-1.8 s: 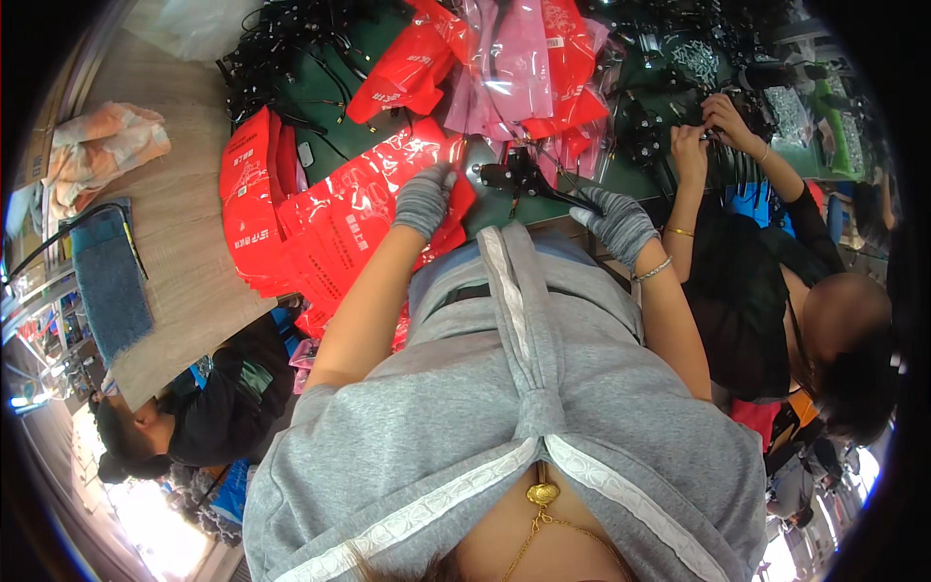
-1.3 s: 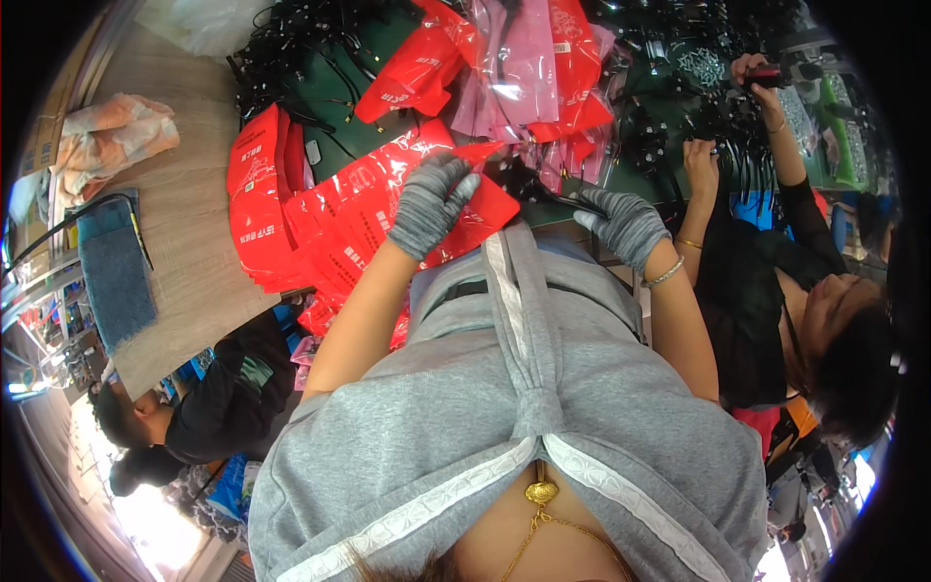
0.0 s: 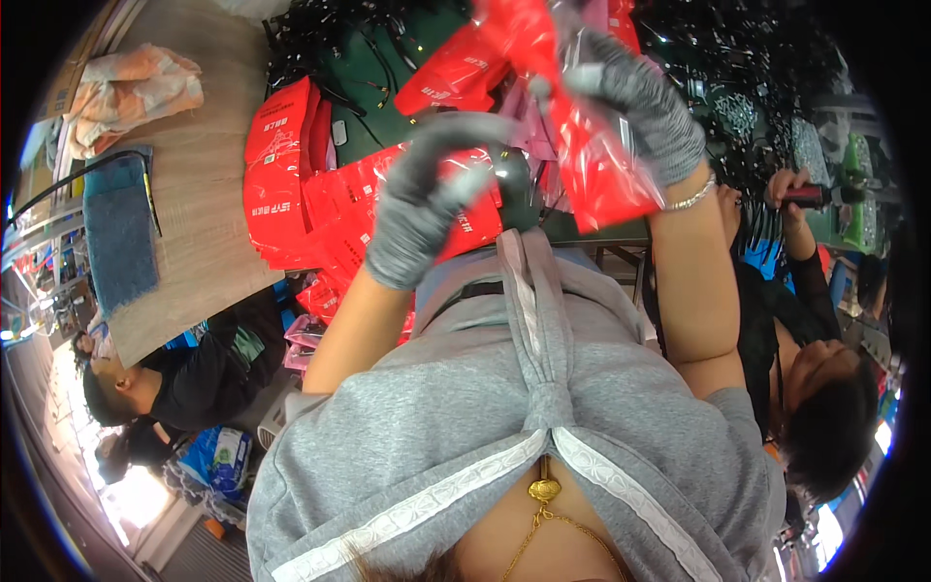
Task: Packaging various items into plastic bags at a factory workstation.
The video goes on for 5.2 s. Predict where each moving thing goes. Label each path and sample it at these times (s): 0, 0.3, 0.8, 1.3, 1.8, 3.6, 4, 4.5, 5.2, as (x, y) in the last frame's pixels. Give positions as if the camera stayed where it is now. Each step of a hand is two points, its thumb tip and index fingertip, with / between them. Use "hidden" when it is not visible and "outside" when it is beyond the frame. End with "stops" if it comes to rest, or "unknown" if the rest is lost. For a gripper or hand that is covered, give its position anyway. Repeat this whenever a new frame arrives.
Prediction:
red plastic bag with clear side: (579, 124) (594, 58) (594, 53) (618, 33) (619, 26) hidden hidden hidden hidden
black brake lever with cable: hidden hidden hidden hidden (407, 9) (542, 103) (579, 161) (536, 174) (528, 199)
red plastic bag with clear side: (375, 201) (375, 201) (375, 201) (375, 201) (375, 201) (375, 201) (398, 179) (403, 189) (414, 198)
left hand: (488, 181)/(491, 152) (349, 257)/(319, 260) (333, 224)/(301, 221) (484, 179)/(468, 143) (489, 187)/(476, 154) (521, 145)/(503, 114) (477, 161)/(456, 147) (478, 177)/(469, 167) (498, 189)/(501, 175)
right hand: (584, 77)/(562, 33) (604, 61)/(602, 23) (597, 88)/(589, 43) (521, 22)/(518, 8) (417, 43)/(419, 22) (590, 172)/(589, 147) (617, 219)/(624, 203) (583, 219)/(589, 207) (577, 226)/(581, 220)

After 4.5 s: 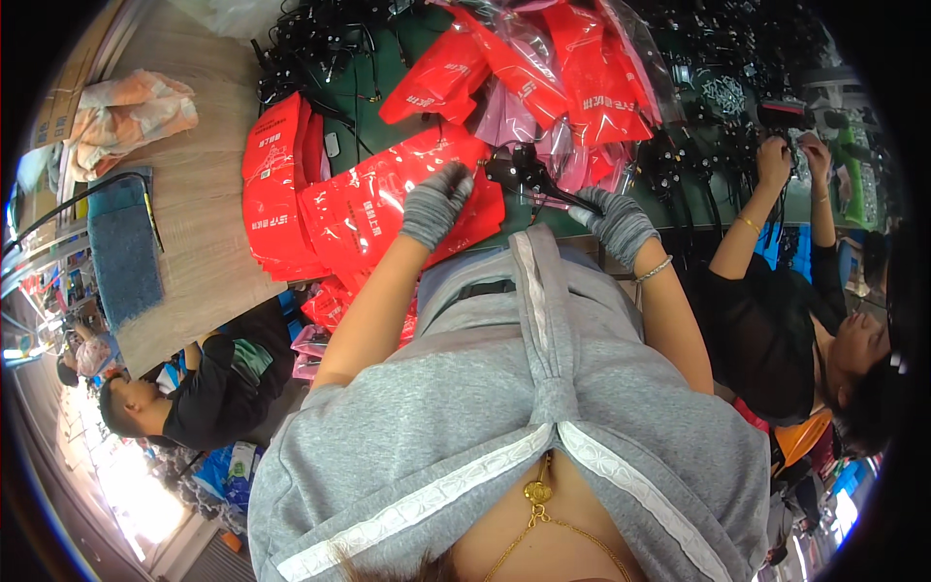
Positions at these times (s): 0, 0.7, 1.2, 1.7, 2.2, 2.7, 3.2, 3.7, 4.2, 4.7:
black brake lever with cable: (524, 172) (516, 197) hidden hidden hidden hidden hidden hidden hidden hidden
red plastic bag with clear side: (396, 196) (404, 204) (474, 217) (439, 132) (547, 49) (559, 53) (541, 72) (538, 90) stops
black brake lever with cable: hidden hidden hidden hidden hidden (331, 60) (358, 57) (647, 97) (587, 169) (543, 176)
red plastic bag with clear side: hidden hidden hidden (435, 191) (435, 191) (435, 191) (435, 191) (406, 187) (402, 194) (399, 195)
left hand: (467, 179)/(459, 171) (485, 189)/(487, 175) (473, 183)/(479, 175) (558, 240)/(569, 203) (340, 106)/(340, 109) (322, 73)/(334, 82) (387, 117)/(407, 126) (488, 202)/(470, 184) (488, 182)/(464, 160) (462, 192)/(453, 181)
right hand: (574, 213)/(579, 200) (567, 220)/(571, 214) (518, 216)/(510, 195) (531, 177)/(498, 137) (557, 110)/(559, 59) (551, 120)/(557, 64) (520, 121)/(536, 56) (605, 136)/(614, 127) (612, 211)/(625, 193) (579, 209)/(585, 193)

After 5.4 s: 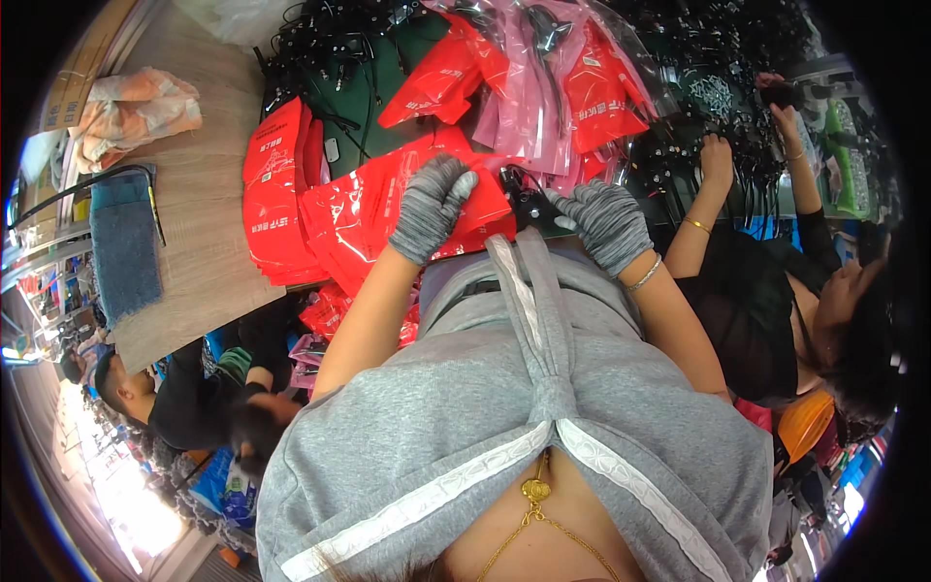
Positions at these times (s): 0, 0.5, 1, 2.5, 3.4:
black brake lever with cable: (524, 196) (532, 212) (457, 174) hidden hidden
red plastic bag with clear side: (407, 201) (418, 204) (426, 171) (576, 41) (618, 31)
left hand: (472, 181)/(467, 171) (498, 184)/(502, 169) (370, 140)/(399, 123) (359, 121)/(368, 129) (504, 202)/(513, 193)
right hand: (564, 221)/(556, 192) (556, 215)/(546, 193) (680, 190)/(650, 125) (575, 95)/(612, 51) (509, 97)/outside

